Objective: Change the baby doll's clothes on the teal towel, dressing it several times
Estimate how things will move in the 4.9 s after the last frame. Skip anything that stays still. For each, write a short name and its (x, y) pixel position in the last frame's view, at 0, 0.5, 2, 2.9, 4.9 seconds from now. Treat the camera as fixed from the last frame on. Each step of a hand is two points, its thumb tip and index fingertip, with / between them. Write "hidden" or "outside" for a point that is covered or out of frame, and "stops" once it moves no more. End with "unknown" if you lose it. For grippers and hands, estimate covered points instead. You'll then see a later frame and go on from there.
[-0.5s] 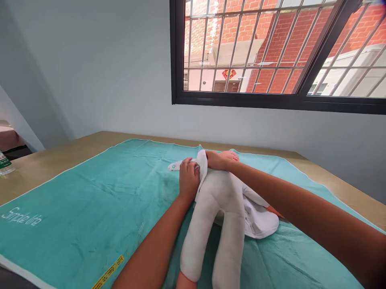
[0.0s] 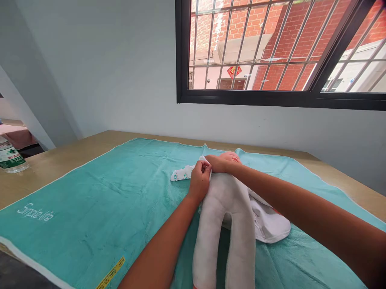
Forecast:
baby doll: hidden (230, 195) (230, 195) (221, 209) (236, 193)
white printed baby shirt: (253, 205) (217, 178) (238, 191) (251, 198) (235, 187)
left hand: (210, 166)/(211, 167) (232, 189)/(233, 182) (285, 208)/(293, 210) (250, 176)/(254, 177) (231, 160)/(231, 162)

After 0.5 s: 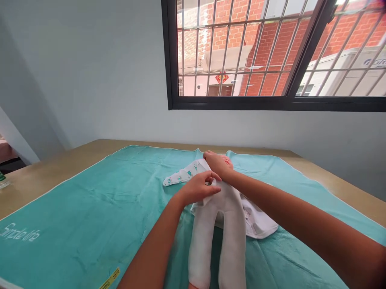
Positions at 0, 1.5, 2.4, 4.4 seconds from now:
baby doll: (222, 199) (222, 199) (213, 210) (225, 193)
white printed baby shirt: (208, 181) (229, 191) (240, 197) (225, 188)
left hand: (221, 189)/(221, 183) (271, 204)/(278, 205) (238, 176)/(242, 177) (221, 162)/(220, 165)
right hand: (207, 164)/(205, 163) (266, 186)/(266, 190) (279, 179)/(278, 184) (232, 229)/(229, 229)

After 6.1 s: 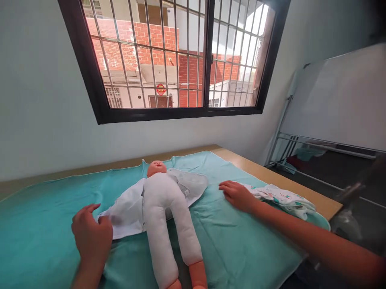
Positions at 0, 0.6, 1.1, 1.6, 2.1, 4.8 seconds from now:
white printed baby pants: (280, 200) (280, 200) (271, 197) (241, 205) (229, 263) (158, 244)
right hand: (227, 193)/(218, 192) (286, 179)/(285, 186) (305, 214)/(298, 209) (248, 203)/(247, 201) (243, 233)/(231, 229) (209, 207)/(202, 207)

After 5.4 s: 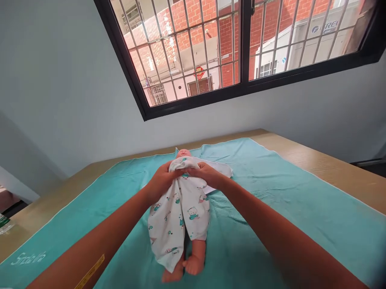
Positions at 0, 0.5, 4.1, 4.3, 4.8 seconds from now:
white printed baby pants: (180, 205) (185, 211) (193, 267) (192, 263) (193, 255)
left hand: (188, 169)/(189, 166) (191, 185)/(194, 185) (194, 262)/(201, 247) (192, 253)/(196, 235) (192, 237)/(193, 216)
right hand: (187, 172)/(186, 177) (190, 181)/(186, 178) (202, 269)/(191, 256) (200, 247)/(195, 243) (204, 233)/(194, 224)

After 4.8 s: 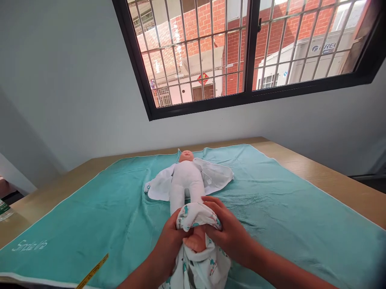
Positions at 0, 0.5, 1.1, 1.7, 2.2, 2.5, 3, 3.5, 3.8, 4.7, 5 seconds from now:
white printed baby pants: (198, 245) (197, 233) (197, 233) (194, 236) (182, 228) (181, 227) (181, 222) (176, 219) (173, 219) (173, 217) (176, 223)
left hand: (197, 228)/(197, 210) (200, 212)/(202, 197) (195, 201)/(191, 203) (191, 197)/(186, 197) (179, 213)/(179, 215) (177, 195)/(172, 204) (179, 207)/(181, 204) (171, 193)/(178, 194) (171, 187)/(170, 192) (170, 199)/(171, 200) (162, 193)/(167, 193)
right hand: (208, 226)/(199, 217) (210, 201)/(209, 202) (208, 194)/(213, 201) (182, 202)/(185, 195) (194, 196)/(192, 193) (178, 210)/(181, 203) (178, 200)/(184, 192) (178, 193)/(180, 189) (173, 191)/(173, 195) (169, 193)/(166, 195) (166, 211)/(164, 213)

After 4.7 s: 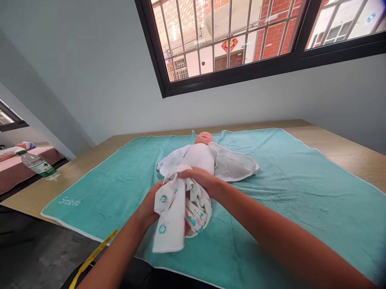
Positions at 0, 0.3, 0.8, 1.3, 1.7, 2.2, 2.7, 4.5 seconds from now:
white printed baby pants: (180, 205) (183, 212) (181, 205) (183, 203) (181, 204) (180, 209) (175, 227) (167, 231)
left hand: (177, 186)/(179, 186) (169, 178)/(176, 177) (166, 179)/(174, 180) (174, 187)/(177, 187) (160, 184)/(174, 182) (171, 197)/(167, 183) (163, 235)/(161, 218) (153, 228)/(152, 218)
right hand: (177, 179)/(174, 180) (172, 199)/(170, 199) (172, 190)/(170, 190) (176, 178)/(172, 180) (171, 183)/(169, 184) (167, 196)/(166, 194) unknown

